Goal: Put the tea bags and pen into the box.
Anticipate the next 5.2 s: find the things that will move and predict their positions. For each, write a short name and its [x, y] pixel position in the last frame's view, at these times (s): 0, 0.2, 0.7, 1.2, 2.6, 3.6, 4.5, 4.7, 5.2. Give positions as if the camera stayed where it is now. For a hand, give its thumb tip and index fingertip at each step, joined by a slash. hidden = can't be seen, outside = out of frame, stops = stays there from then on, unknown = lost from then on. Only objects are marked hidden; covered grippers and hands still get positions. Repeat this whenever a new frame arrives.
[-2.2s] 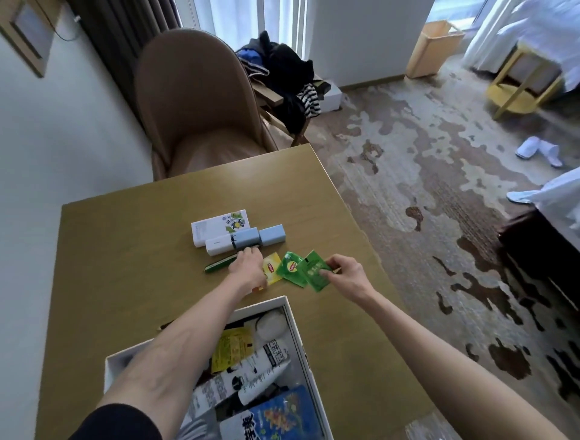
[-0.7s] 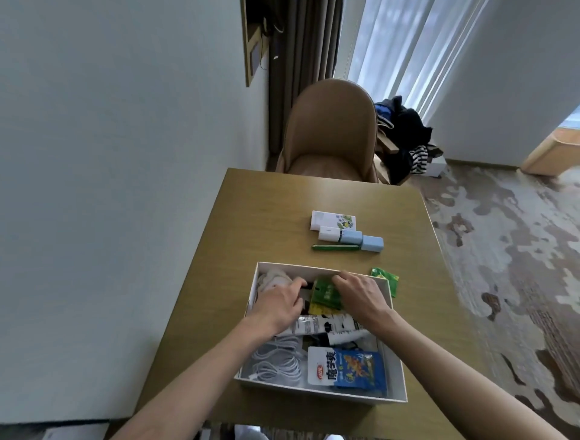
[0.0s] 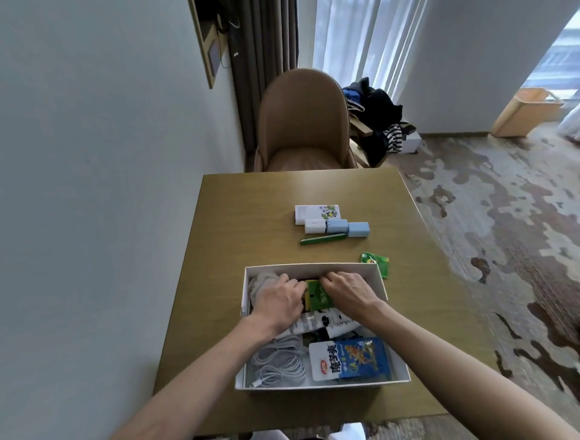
plain green tea bag: [317, 296] [316, 296] [327, 297] [329, 293] [329, 293] [329, 293] hidden hidden hidden
green Lipton tea bag: [376, 263] [376, 263] [376, 263] [376, 263] [372, 254] [363, 277] [320, 295] [322, 295] [323, 288]
green pen: [324, 239] [324, 239] [324, 239] [324, 239] [329, 242] [330, 302] [309, 315] [311, 314] [315, 312]
left hand: [301, 293]/[304, 286] [301, 297]/[304, 293] [311, 301]/[313, 291] [321, 302]/[316, 297] [319, 239]/[321, 236] [315, 307]/[311, 299] [297, 305]/[299, 301] [299, 309]/[304, 297] [290, 310]/[295, 303]
right hand: [332, 288]/[326, 284] [331, 290]/[321, 280] [344, 289]/[342, 291] [391, 257]/[387, 252] [375, 249]/[377, 249] [368, 264]/[369, 266] [330, 293]/[336, 289] [335, 295]/[339, 288] [340, 288]/[338, 286]

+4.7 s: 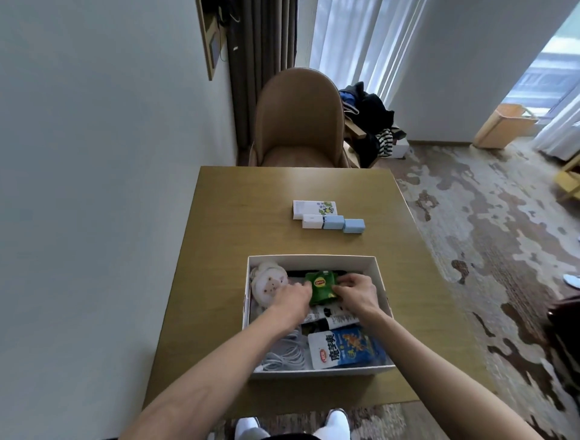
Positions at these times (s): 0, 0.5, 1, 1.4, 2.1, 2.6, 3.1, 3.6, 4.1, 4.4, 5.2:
green pen: [311, 303] [315, 301] [323, 305] [315, 300] [325, 299] stops
white charger: [312, 221] [312, 221] [312, 221] [312, 221] [312, 221] [312, 221] [312, 221] [317, 222] [325, 218] [329, 256] [292, 346]
light blue charger: [353, 226] [353, 226] [353, 226] [353, 226] [353, 226] [353, 226] [353, 226] [352, 233] [379, 214] [366, 241] [324, 350]
left hand: [299, 298]/[304, 288] [291, 299]/[297, 292] [298, 300]/[301, 297] [295, 296]/[299, 293] [304, 292]/[308, 288] [316, 252]/[315, 252] [306, 234]/[307, 230] [310, 223]/[316, 212] [327, 225]/[321, 217] [335, 265]/[327, 253] [290, 348]/[290, 334]
right hand: [333, 286]/[337, 280] [338, 280]/[337, 277] [329, 283]/[329, 280] [336, 275]/[336, 274] [348, 291]/[328, 271] [378, 234]/[365, 228] [357, 235]/[357, 211] [356, 238]/[360, 233] [382, 218]/[378, 214] [375, 248]/[365, 242] [329, 358]/[321, 335]

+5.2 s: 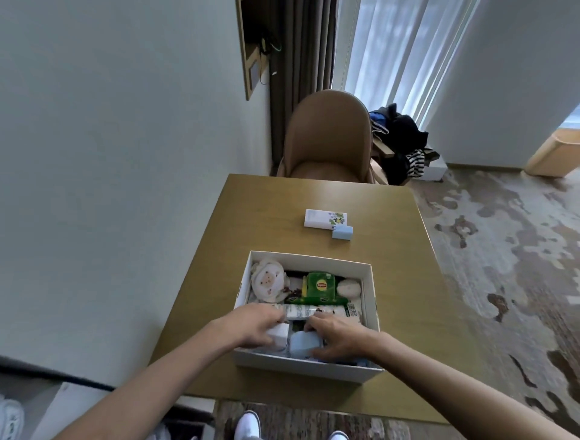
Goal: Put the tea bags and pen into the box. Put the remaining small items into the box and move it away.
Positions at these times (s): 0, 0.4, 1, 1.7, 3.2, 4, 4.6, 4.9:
light blue charger: [343, 232] [343, 232] [343, 232] [339, 233] [309, 322] [302, 332] stops
thin black pencil: hidden hidden hidden [294, 260] [290, 265] [299, 293] [315, 303] [308, 304]
left hand: [273, 336]/[276, 324] [284, 327]/[279, 320] [308, 247]/[311, 249] [308, 258]/[301, 252] [280, 274]/[288, 267] [286, 288]/[293, 284] [302, 295]/[308, 292] [299, 261]/[306, 260]
right hand: [308, 351]/[305, 330] [297, 331]/[300, 331] [345, 243]/[339, 241] [340, 240]/[342, 227] [313, 333]/[314, 320] [310, 332]/[300, 318] [347, 278]/[341, 274] [368, 256]/[359, 253]

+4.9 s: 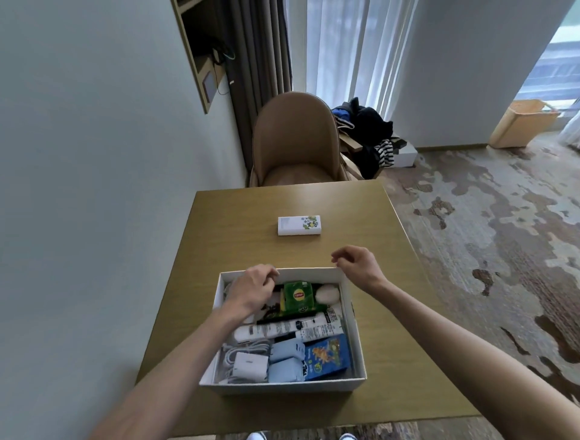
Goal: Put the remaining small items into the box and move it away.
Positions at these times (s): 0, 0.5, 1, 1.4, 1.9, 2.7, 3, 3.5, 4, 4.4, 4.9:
white power bank with cartoon print: [299, 225] [299, 225] [299, 225] [301, 224] [289, 219] [300, 301] [296, 321] [274, 353] [270, 362] stops
small white tube with red cap: [303, 276] [303, 276] [291, 268] [296, 260] [322, 237] [339, 271] [324, 284] [305, 308] [303, 310] [293, 311] hidden
left hand: [271, 276]/[278, 274] [250, 243]/[258, 243] [265, 231]/[270, 231] [293, 233]/[293, 214] [294, 230]/[276, 224] [295, 326]/[282, 295] [286, 348]/[281, 310] [267, 375]/[267, 336] [253, 328]/[261, 325] [236, 298]/[240, 287] [224, 286]/[230, 277]
right hand: [341, 260]/[331, 258] [303, 270]/[297, 263] [295, 264]/[299, 266] [296, 260]/[304, 265] [320, 240]/[331, 247] [337, 275]/[348, 287] [322, 289]/[329, 300] [302, 314]/[312, 324] [302, 317]/[310, 324] [296, 313]/[300, 314] [275, 289]/[282, 288]

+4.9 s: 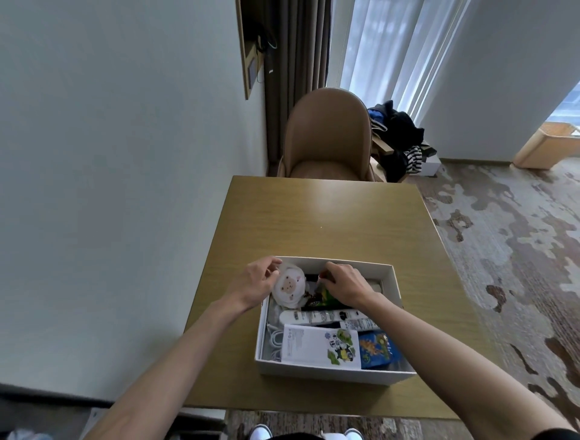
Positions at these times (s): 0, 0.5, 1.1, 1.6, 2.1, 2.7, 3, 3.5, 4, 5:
small white tube with red cap: hidden hidden [307, 265] [335, 229] [318, 280] [360, 242] stops
open white cardboard box: [333, 319] [333, 319] [333, 319] [333, 319] [333, 319] [333, 319] [331, 317] [467, 301] [561, 273] outside
left hand: [278, 268]/[282, 261] [285, 257]/[285, 255] [278, 260]/[282, 264] [279, 259]/[284, 264] [275, 274]/[271, 267] [271, 299]/[266, 302] [267, 297]/[266, 308] [397, 291]/[410, 298] [499, 252]/[498, 257] [543, 166]/[544, 168]
right hand: [323, 278]/[329, 277] [326, 245]/[323, 244] [310, 266]/[312, 265] [334, 235]/[338, 233] [322, 279]/[323, 277] [392, 317]/[395, 328] [396, 316]/[402, 331] [534, 300]/[540, 313] outside outside

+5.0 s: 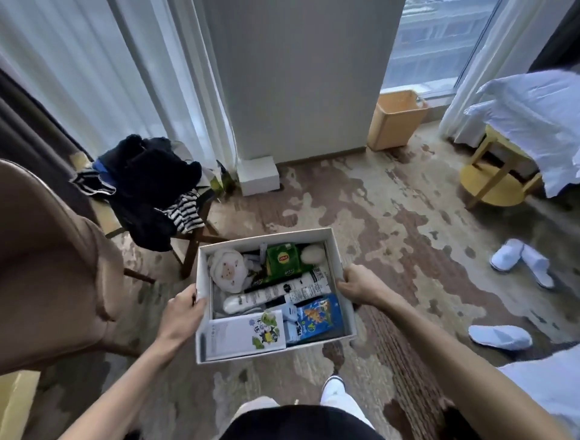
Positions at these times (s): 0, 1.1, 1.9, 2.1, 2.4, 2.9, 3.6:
open white cardboard box: [272, 296] [254, 123] [254, 144] [255, 148] [255, 154] [254, 153] [252, 145]
left hand: [203, 299]/[203, 304] [223, 125]/[224, 125] [231, 151]/[232, 150] [232, 153]/[233, 152] [233, 159]/[234, 158] [235, 164]/[236, 164] [235, 151]/[236, 154]
right hand: [343, 282]/[348, 293] [284, 121]/[289, 125] [276, 142]/[278, 141] [275, 145]/[277, 146] [275, 151]/[277, 152] [276, 154]/[276, 154] [274, 150]/[273, 149]

